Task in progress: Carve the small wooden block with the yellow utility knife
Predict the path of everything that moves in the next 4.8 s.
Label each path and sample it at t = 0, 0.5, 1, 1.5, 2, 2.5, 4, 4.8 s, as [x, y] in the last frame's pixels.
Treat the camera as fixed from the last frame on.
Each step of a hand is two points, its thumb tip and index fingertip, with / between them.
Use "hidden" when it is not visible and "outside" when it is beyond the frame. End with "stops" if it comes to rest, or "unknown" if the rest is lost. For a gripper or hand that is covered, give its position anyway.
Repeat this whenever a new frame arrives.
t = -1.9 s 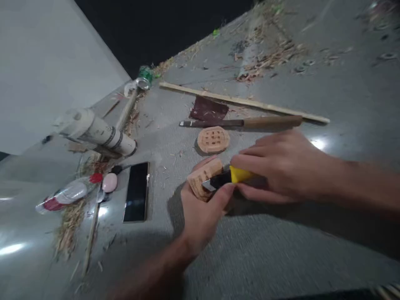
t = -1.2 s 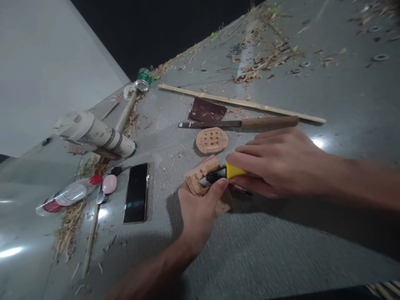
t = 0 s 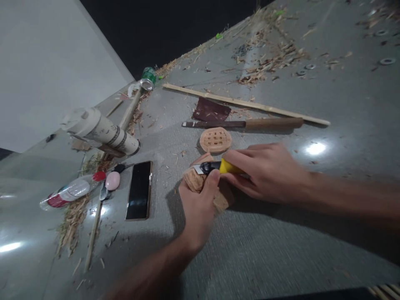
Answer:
small carved wooden block: [204, 177] [205, 178] [207, 177] [206, 177] [207, 183] [206, 176] [208, 185] [209, 175]
yellow and black utility knife: [223, 167] [228, 172] [228, 171] [227, 170] [224, 163] [229, 170] [226, 170] [230, 173]
left hand: [218, 168]/[210, 158] [226, 175]/[207, 161] [226, 173]/[218, 168] [220, 171]/[217, 169] [219, 166]/[214, 173] [222, 172]/[211, 166] [219, 173]/[218, 179] [229, 177]/[212, 162]
right hand: [223, 172]/[232, 171] [228, 177]/[236, 171] [230, 176]/[240, 171] [225, 173]/[235, 170] [223, 166]/[233, 163] [231, 175]/[239, 170] [223, 177]/[235, 173] [232, 180]/[240, 174]

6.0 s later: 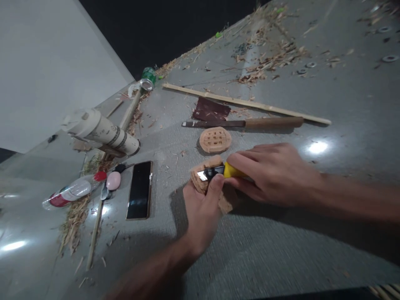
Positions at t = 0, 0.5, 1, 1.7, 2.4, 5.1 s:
small carved wooden block: [208, 178] [209, 182] [211, 177] [211, 183] [212, 189] [230, 205]
yellow and black utility knife: [227, 171] [225, 167] [231, 170] [229, 168] [238, 156] hidden
left hand: [221, 173]/[223, 172] [219, 172]/[221, 180] [228, 172]/[227, 168] [223, 169]/[225, 177] [202, 178]/[219, 180] [249, 208]/[241, 171]
right hand: [225, 177]/[233, 174] [223, 175]/[231, 168] [231, 177]/[240, 171] [228, 175]/[238, 170] [233, 165]/[243, 161] unknown

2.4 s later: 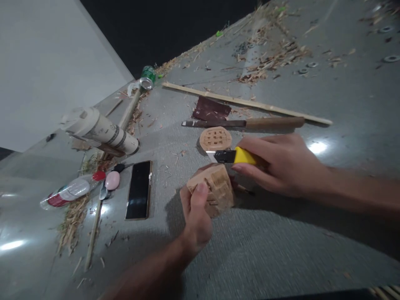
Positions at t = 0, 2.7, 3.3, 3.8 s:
small carved wooden block: [212, 189] [229, 206] [225, 202] [209, 187]
yellow and black utility knife: [238, 156] hidden hidden [268, 153]
left hand: [202, 178]/[218, 180] [249, 209]/[241, 172] [243, 204]/[238, 168] [202, 219]/[209, 164]

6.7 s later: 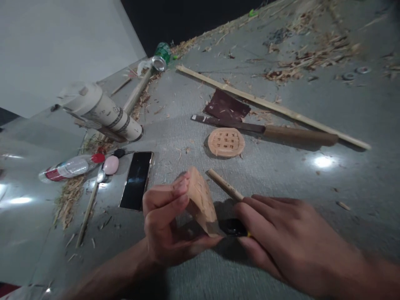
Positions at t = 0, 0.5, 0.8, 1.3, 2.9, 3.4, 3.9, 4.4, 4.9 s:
small carved wooden block: [201, 202] [198, 201] [196, 200] [196, 203] [209, 193] [201, 199] [192, 206] [189, 204] [187, 209]
yellow and black utility knife: [245, 229] [237, 225] [238, 224] [238, 228] [231, 219] [233, 215] [236, 211] [227, 210] [223, 213]
small chisel with a thin wooden handle: [231, 190] [231, 190] [231, 190] [231, 190] [238, 178] [255, 190] stops
right hand: [238, 232]/[248, 236] [231, 232]/[239, 232] [230, 230]/[241, 230] [233, 235]/[241, 241] [226, 225]/[227, 225] unknown

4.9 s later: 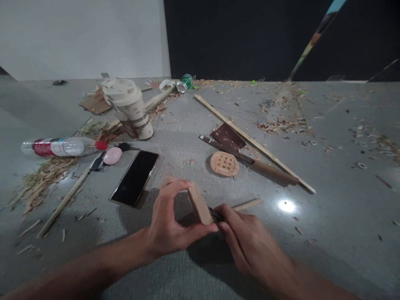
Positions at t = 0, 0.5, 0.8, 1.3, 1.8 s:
small carved wooden block: [199, 204] [200, 204] [201, 196] [208, 198] [204, 204]
yellow and black utility knife: [219, 218] [223, 220] [227, 226] [228, 231] [227, 229]
left hand: [218, 231]/[192, 183] [217, 235]/[191, 186] [215, 226]/[189, 181] [225, 233]/[199, 190] [210, 242]/[192, 199]
right hand: [220, 221]/[218, 230] [223, 224]/[220, 232] [226, 229]/[222, 239] [228, 235]/[223, 246] [229, 232]/[221, 245]

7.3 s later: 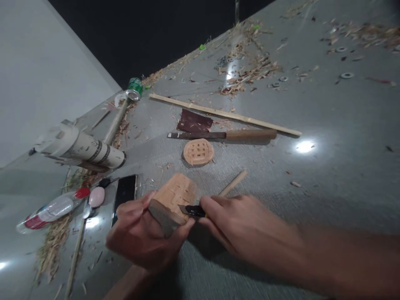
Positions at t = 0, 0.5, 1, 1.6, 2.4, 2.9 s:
small carved wooden block: hidden [168, 201] [168, 208] [178, 218] [192, 232] [186, 224]
yellow and black utility knife: [200, 212] [198, 210] [198, 209] [221, 202] [213, 208] [213, 195]
right hand: [198, 218]/[208, 219] [198, 219]/[207, 219] [200, 217]/[207, 216] [204, 213]/[210, 215] [208, 229]/[210, 233] [206, 214]/[209, 219]

